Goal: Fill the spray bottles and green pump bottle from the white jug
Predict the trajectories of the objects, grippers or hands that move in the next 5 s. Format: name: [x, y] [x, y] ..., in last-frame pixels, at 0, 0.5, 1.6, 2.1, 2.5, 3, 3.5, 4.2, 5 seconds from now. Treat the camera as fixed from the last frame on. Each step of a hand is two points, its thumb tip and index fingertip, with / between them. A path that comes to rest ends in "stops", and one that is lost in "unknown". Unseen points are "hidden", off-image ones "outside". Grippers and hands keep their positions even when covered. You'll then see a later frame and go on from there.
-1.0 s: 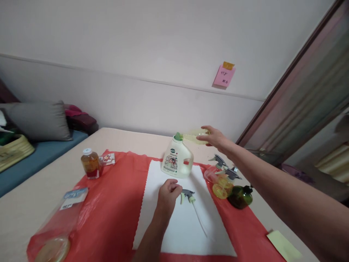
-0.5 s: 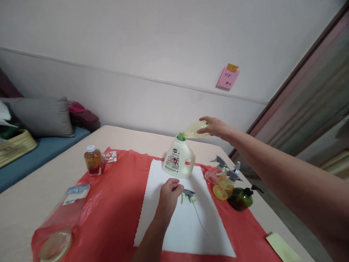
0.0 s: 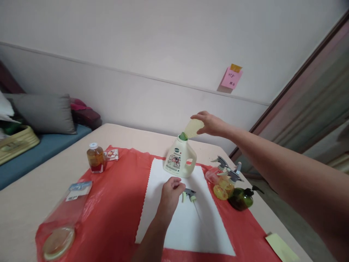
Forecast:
clear yellow spray bottle: [194, 128] [198, 131] [179, 181] [191, 194] [190, 195] [197, 198] [194, 198] [202, 198] [208, 198]
gray and green trigger spray head: [189, 194] [189, 194] [200, 183] [271, 191] [269, 194] [226, 189] [221, 189] [237, 186] [240, 188]
left hand: [185, 184]/[182, 181] [187, 185]/[183, 182] [185, 192]/[175, 174] [191, 207]/[185, 184] [190, 207]/[186, 185] [198, 211]/[194, 186] [190, 208]/[189, 185] [186, 186]/[190, 192] [213, 212]/[196, 189]
right hand: [199, 132]/[191, 119] [202, 137]/[196, 122] [202, 188]/[202, 188] [251, 183]/[249, 179] [248, 185]/[248, 181] [213, 190]/[211, 182] [209, 191]/[208, 184] [224, 185]/[223, 184] [226, 183]/[221, 183]

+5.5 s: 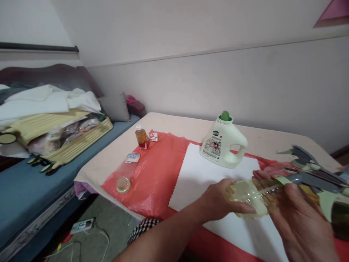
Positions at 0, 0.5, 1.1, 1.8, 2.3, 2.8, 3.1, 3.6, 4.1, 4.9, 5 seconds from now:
clear yellow spray bottle: [249, 198] [235, 197] [185, 145] stops
gray and green trigger spray head: [316, 183] [225, 146] [185, 130] stops
clear yellow spray bottle: [304, 193] [304, 193] [304, 193] [304, 193] [303, 192] [272, 193] [250, 193] [265, 221] [270, 218] [257, 224] [260, 233]
gray and green trigger spray head: [322, 173] [322, 173] [322, 173] [322, 173] [330, 177] [311, 175] [295, 173] [322, 178] [324, 175] [324, 176] outside
left hand: [258, 214]/[243, 187] [245, 218]/[233, 182] [189, 144]/[184, 143] [202, 153]/[183, 145] [226, 175]/[213, 164] [243, 192]/[232, 175] [259, 212]/[243, 176] [283, 229]/[289, 212] [275, 213]/[273, 200] [278, 239]/[268, 204] [271, 246]/[271, 215]

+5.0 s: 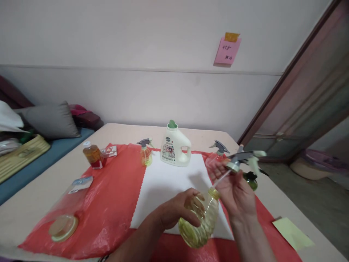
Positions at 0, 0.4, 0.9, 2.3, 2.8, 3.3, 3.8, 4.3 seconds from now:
clear yellow spray bottle: [200, 219] [165, 176] [174, 174] [188, 121] [182, 114] [177, 112] [189, 124] [163, 167]
gray and green trigger spray head: [244, 158] [219, 163] hidden [166, 184] [166, 184] [166, 184] [166, 184] hidden
left hand: [201, 227]/[203, 200] [164, 181]/[165, 162] [174, 178]/[168, 159] [165, 165]/[160, 161] [162, 162]/[159, 160] [160, 161]/[158, 160] [164, 163]/[162, 163] [166, 164]/[157, 156]
right hand: [237, 167]/[226, 164] [218, 170]/[214, 169] [188, 173]/[175, 171] [187, 115]/[195, 114] [181, 113]/[186, 103] [181, 115]/[176, 100] [189, 125]/[199, 116] [176, 168]/[174, 165]

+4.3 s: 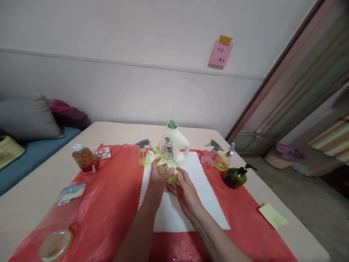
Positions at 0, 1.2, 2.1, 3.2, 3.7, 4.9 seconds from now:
clear yellow spray bottle: [167, 169] [178, 176] [184, 178] [185, 173] [190, 173] [199, 179]
gray and green trigger spray head: hidden [262, 161] [213, 167] [219, 165] [225, 162] [231, 164]
left hand: [172, 166]/[160, 157] [180, 186]/[175, 167] [183, 187]/[181, 166] [181, 171]/[177, 170] [196, 183]/[176, 162] [197, 189]/[189, 174]
right hand: [181, 169]/[177, 166] [244, 157]/[241, 157] [203, 170]/[202, 164] [210, 166]/[209, 162] [216, 163]/[211, 162] [220, 164]/[219, 165]

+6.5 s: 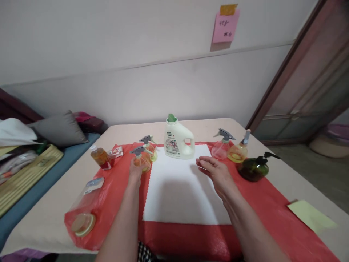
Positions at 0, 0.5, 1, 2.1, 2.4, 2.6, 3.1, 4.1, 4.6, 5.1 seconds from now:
dark green pump bottle: [252, 170] [252, 170] [251, 168] [205, 178] [202, 176] [200, 171] [201, 176] [190, 171] [176, 159] [177, 159]
black pump head with tube: [266, 156] [266, 156] [267, 156] [228, 152] [223, 151] [224, 151] [222, 152] [259, 149] [189, 183] [187, 184]
right hand: [201, 160]/[200, 158] [217, 156]/[218, 152] [255, 158]/[264, 159] [226, 157]/[217, 152] [221, 155]/[214, 152] [219, 154]/[213, 151] [221, 156]/[212, 152] [260, 147]/[248, 144] [193, 183]/[189, 178] [192, 163]/[178, 159]

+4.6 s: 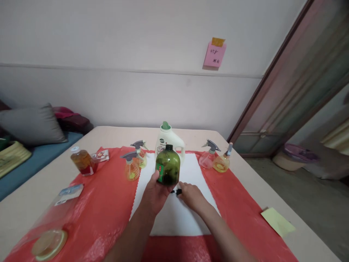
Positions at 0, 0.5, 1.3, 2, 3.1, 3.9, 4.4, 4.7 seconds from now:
dark green pump bottle: [168, 167] [168, 166] [184, 132] [179, 122] [172, 117] [171, 116] [182, 131] [176, 157]
left hand: [160, 168]/[166, 165] [175, 178]/[165, 163] [171, 174]/[167, 169] [170, 175]/[168, 171] [168, 172]/[166, 171] stops
right hand: [181, 192]/[178, 186] [185, 172]/[170, 167] [190, 129]/[191, 130] [181, 114]/[185, 115] [173, 117]/[173, 103] [173, 118]/[169, 104] [186, 128]/[192, 124] [185, 159]/[181, 158]

